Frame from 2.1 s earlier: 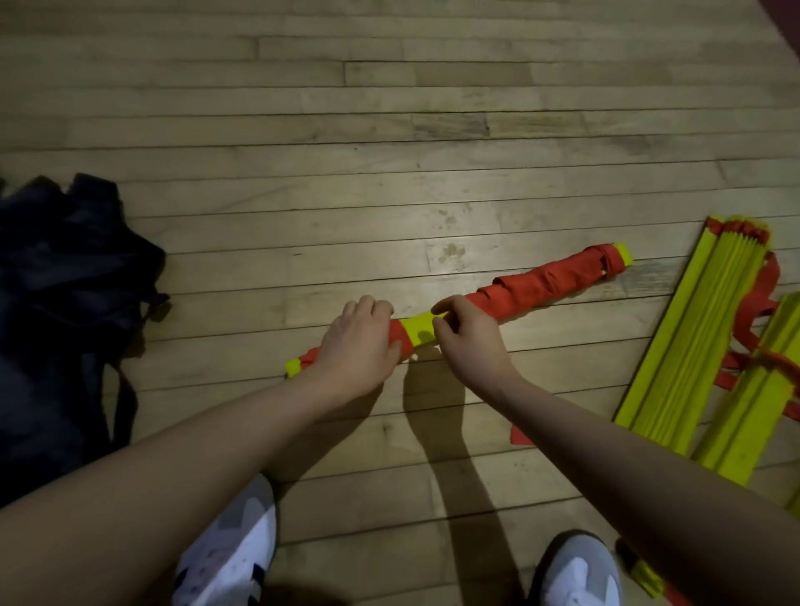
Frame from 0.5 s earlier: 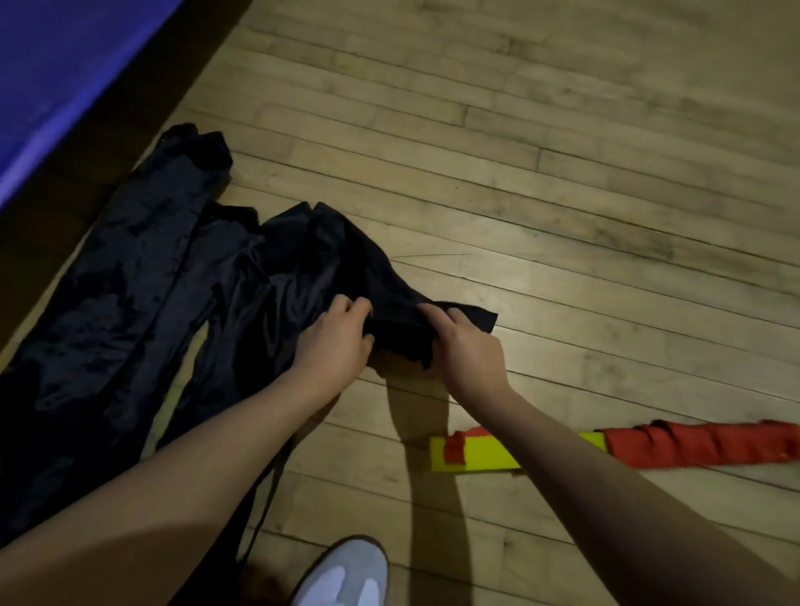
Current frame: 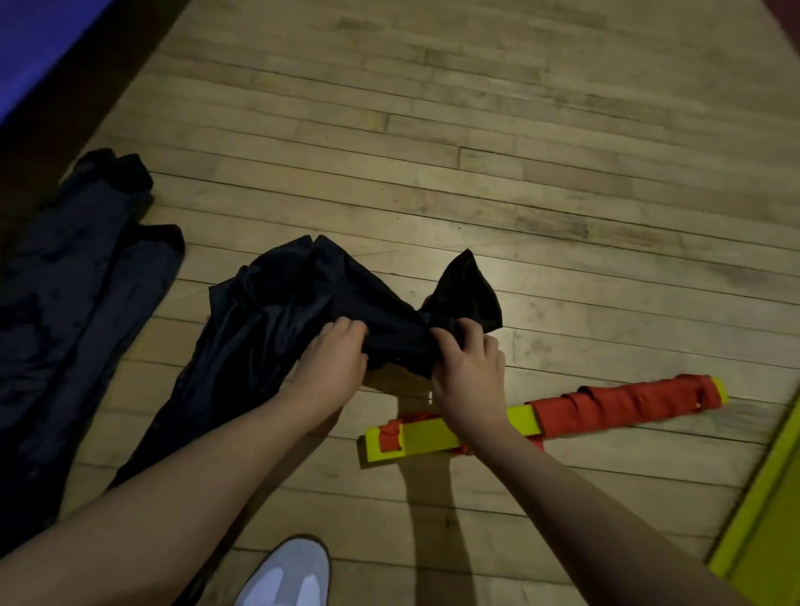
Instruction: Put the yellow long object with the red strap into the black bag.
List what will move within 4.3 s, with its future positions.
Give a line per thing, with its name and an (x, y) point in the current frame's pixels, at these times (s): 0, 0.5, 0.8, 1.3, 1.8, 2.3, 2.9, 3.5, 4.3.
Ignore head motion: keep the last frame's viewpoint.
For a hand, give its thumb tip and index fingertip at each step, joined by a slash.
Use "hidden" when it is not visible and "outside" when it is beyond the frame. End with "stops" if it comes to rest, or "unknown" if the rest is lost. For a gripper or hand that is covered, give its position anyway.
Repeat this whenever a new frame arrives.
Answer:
black drawstring bag: (388, 315) (372, 310) (368, 312) (364, 297) (381, 290) (389, 310) (436, 274) (424, 261) (428, 258)
second black fabric bag: (219, 381) (219, 394) (218, 405) (198, 404) (173, 321) stops
left hand: (365, 350)/(365, 331) (315, 351)/(310, 307) (291, 354)/(285, 304) (223, 317)/(235, 285) (305, 314)/(312, 282) (362, 341)/(376, 328) (413, 269)/(433, 225) (468, 340)/(469, 312) (459, 326)/(468, 278)
right hand: (438, 374)/(438, 336) (342, 372)/(346, 320) (328, 358)/(317, 307) (360, 316)/(352, 300) (346, 323)/(357, 290) (434, 361)/(422, 313) (463, 313)/(464, 289) (497, 329)/(498, 307) (501, 309)/(500, 309)

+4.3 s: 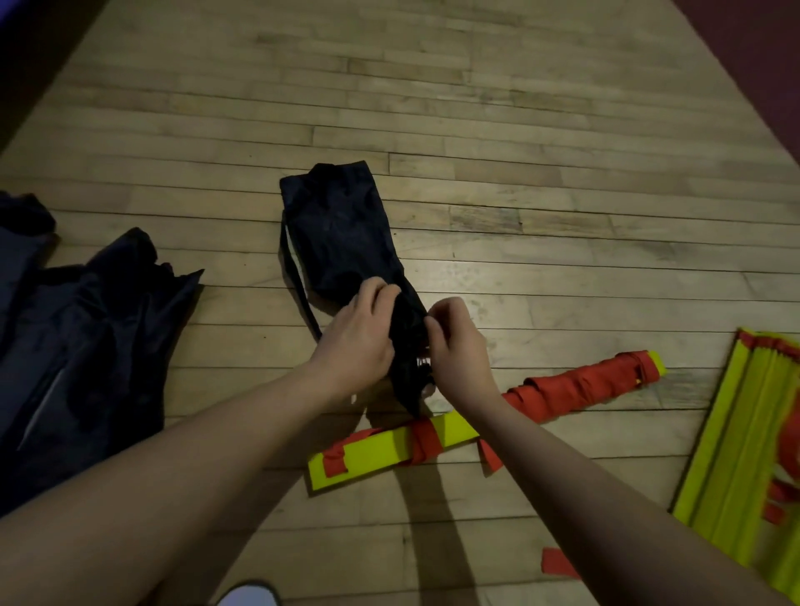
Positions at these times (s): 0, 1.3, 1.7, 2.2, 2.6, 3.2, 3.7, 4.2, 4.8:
black drawstring bag: (356, 269) (367, 301) (372, 298) (368, 311) (370, 339) (374, 340) (381, 332) (383, 329) (365, 309)
left hand: (392, 335)/(396, 285) (400, 377)/(408, 372) (382, 362)/(400, 346) (373, 360)/(387, 342) (399, 510)/(420, 475) (360, 434)/(373, 394) (416, 407)/(413, 379) (417, 348)/(418, 335) (383, 336)/(383, 325)
right hand: (430, 313)/(428, 313) (433, 388)/(448, 354) (473, 363)/(459, 341) (419, 426)/(408, 397) (419, 414)/(428, 378) (401, 446)/(397, 425) (477, 418)/(453, 401) (484, 425)/(467, 417) (430, 467)/(419, 424)

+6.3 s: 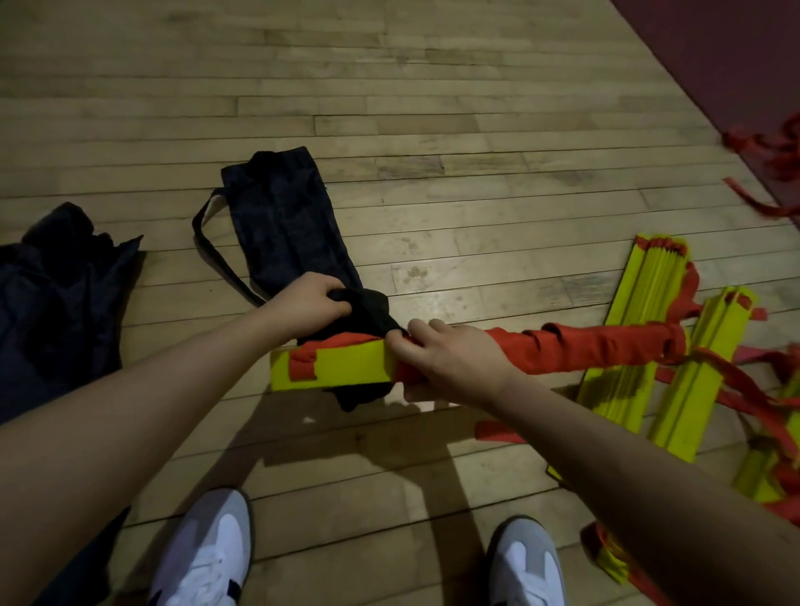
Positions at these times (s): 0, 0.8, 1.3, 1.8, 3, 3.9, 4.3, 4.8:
yellow slat bundle wrapped in red strap: (481, 355) (564, 400) (479, 361) (469, 370) (409, 317) (405, 313) (380, 281) (373, 272)
black drawstring bag: (302, 262) (303, 258) (290, 236) (291, 238) (308, 172) (308, 187) (327, 195) (329, 201)
left hand: (353, 302)/(355, 304) (394, 293)/(369, 286) (387, 250)/(376, 233) (406, 283)/(399, 275) (368, 265)/(370, 266) (378, 260)/(388, 261) (363, 293)/(369, 292) (427, 388)/(375, 297)
right hand: (406, 390)/(395, 332) (443, 375)/(451, 337) (391, 312)/(405, 285) (427, 367)/(448, 328) (384, 294)/(405, 275) (403, 345)/(429, 339) (379, 304)/(401, 300) (408, 306)/(394, 293)

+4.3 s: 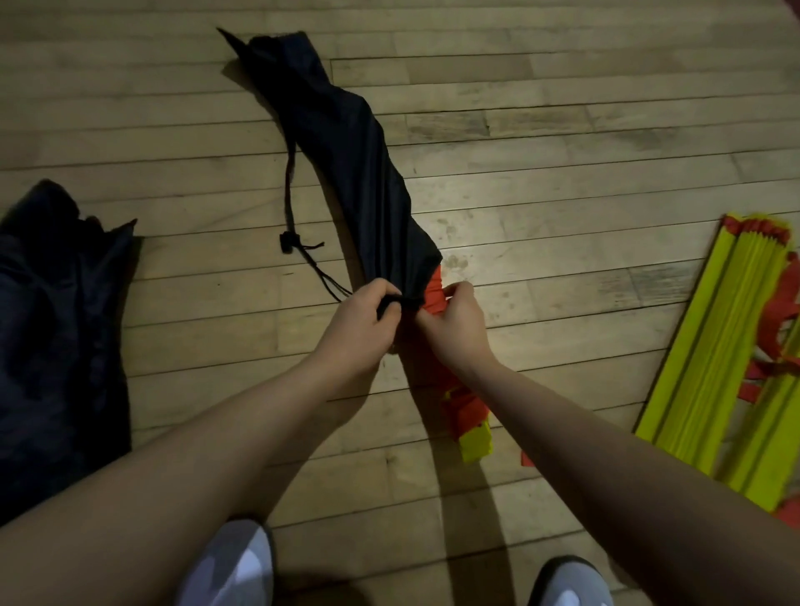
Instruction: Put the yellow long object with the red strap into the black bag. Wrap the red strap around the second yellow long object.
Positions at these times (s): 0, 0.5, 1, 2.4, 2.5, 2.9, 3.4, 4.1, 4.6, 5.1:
yellow slat bundle wrapped in red strap: (414, 275) (406, 266) (408, 248) hidden hidden hidden hidden hidden hidden hidden
black drawstring bag: (350, 169) (353, 176) (371, 171) (392, 112) (399, 98) (410, 98) stops
yellow slat bundle with loose red strap: (706, 362) (706, 362) (706, 362) (706, 362) (706, 362) (706, 362) (706, 362) (678, 375) (681, 378) (660, 366)
left hand: (396, 298)/(403, 297) (471, 414)/(409, 299) (463, 408)/(446, 306) (382, 239)/(399, 187) (389, 217)/(410, 163) (399, 204)/(410, 195) (488, 267)/(483, 258) (653, 377)/(649, 361) (658, 342)/(727, 324) (665, 340)/(700, 345)
right hand: (413, 306)/(440, 301) (448, 309)/(431, 293) (477, 323)/(463, 315) (455, 228)/(446, 229) (461, 213)/(450, 212) (473, 227)/(462, 212) (543, 286)/(529, 269) (652, 398)/(744, 384) (659, 396)/(733, 377) (661, 395)/(709, 363)

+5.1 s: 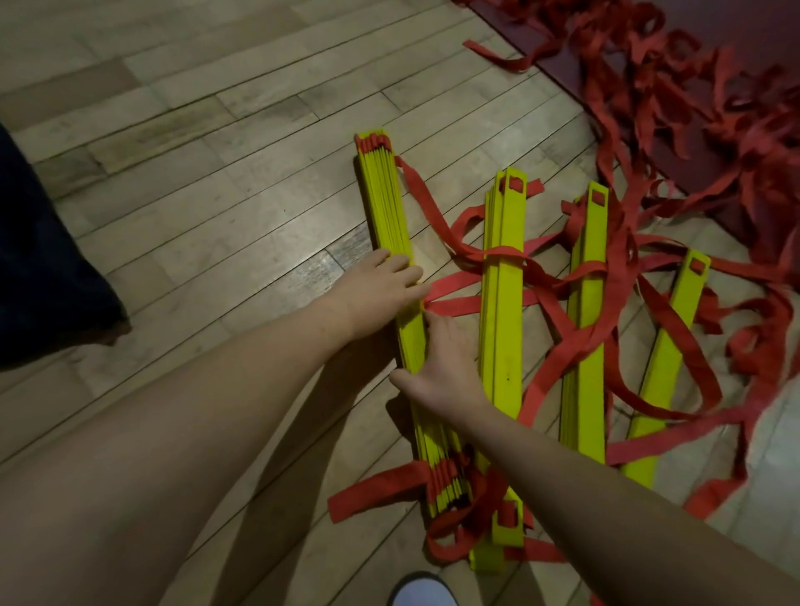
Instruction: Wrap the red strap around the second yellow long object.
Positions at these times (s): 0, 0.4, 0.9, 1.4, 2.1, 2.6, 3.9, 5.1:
yellow slat bundle with loose red strap: (410, 319) (368, 330) (150, 407) (36, 512) (21, 509) (5, 530) (10, 539) outside
left hand: (384, 302)/(415, 289) (316, 311)/(345, 308) (143, 418)/(181, 377) (32, 515)/(65, 466) (111, 536)/(66, 492) (98, 542)/(75, 509) (162, 496)/(177, 456) (140, 457)/(135, 398)
right hand: (389, 365)/(420, 307) (364, 365)/(384, 332) (209, 438)/(231, 399) (134, 487)/(129, 436) (129, 403)/(113, 361) (120, 461)/(132, 441) (238, 517)/(236, 455) (152, 455)/(206, 373)

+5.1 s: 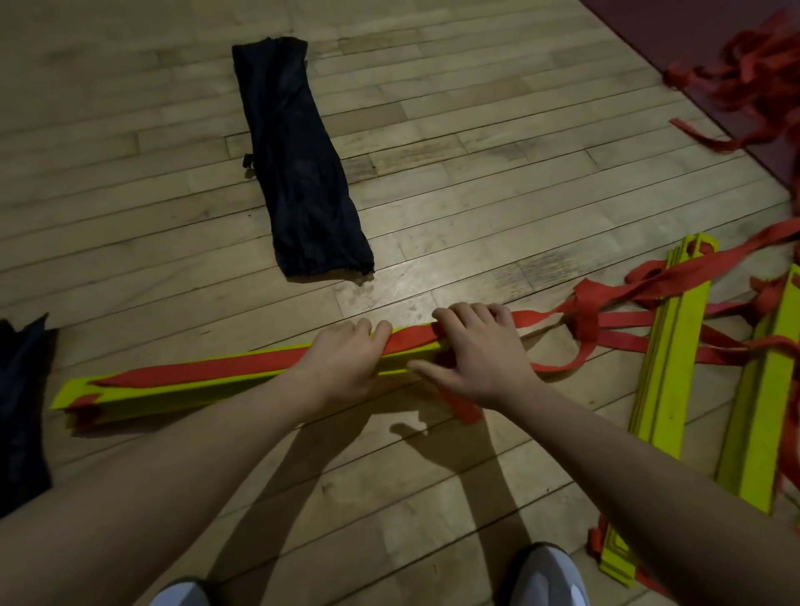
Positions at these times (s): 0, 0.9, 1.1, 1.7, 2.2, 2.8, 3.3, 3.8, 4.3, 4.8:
yellow slat bundle with loose red strap: (294, 366) (294, 366) (292, 368) (282, 365) (265, 355) (268, 366) (265, 378) (271, 370) (284, 355) (292, 356)
left hand: (380, 362)/(387, 322) (363, 362)/(377, 311) (371, 363)/(383, 309) (426, 367)/(426, 310) (406, 341)/(405, 295) (411, 366)/(419, 314) (409, 373)/(412, 331) (406, 337)/(410, 295) (417, 309)/(416, 267) (455, 316)/(435, 279)
right hand: (411, 356)/(437, 320) (465, 314)/(487, 316) (469, 304)/(502, 299) (470, 301)/(469, 323) (491, 282)/(481, 305) (484, 305)/(491, 312) (462, 342)/(471, 322) (474, 330)/(491, 328) (487, 310)/(477, 331) (490, 313)/(483, 314)

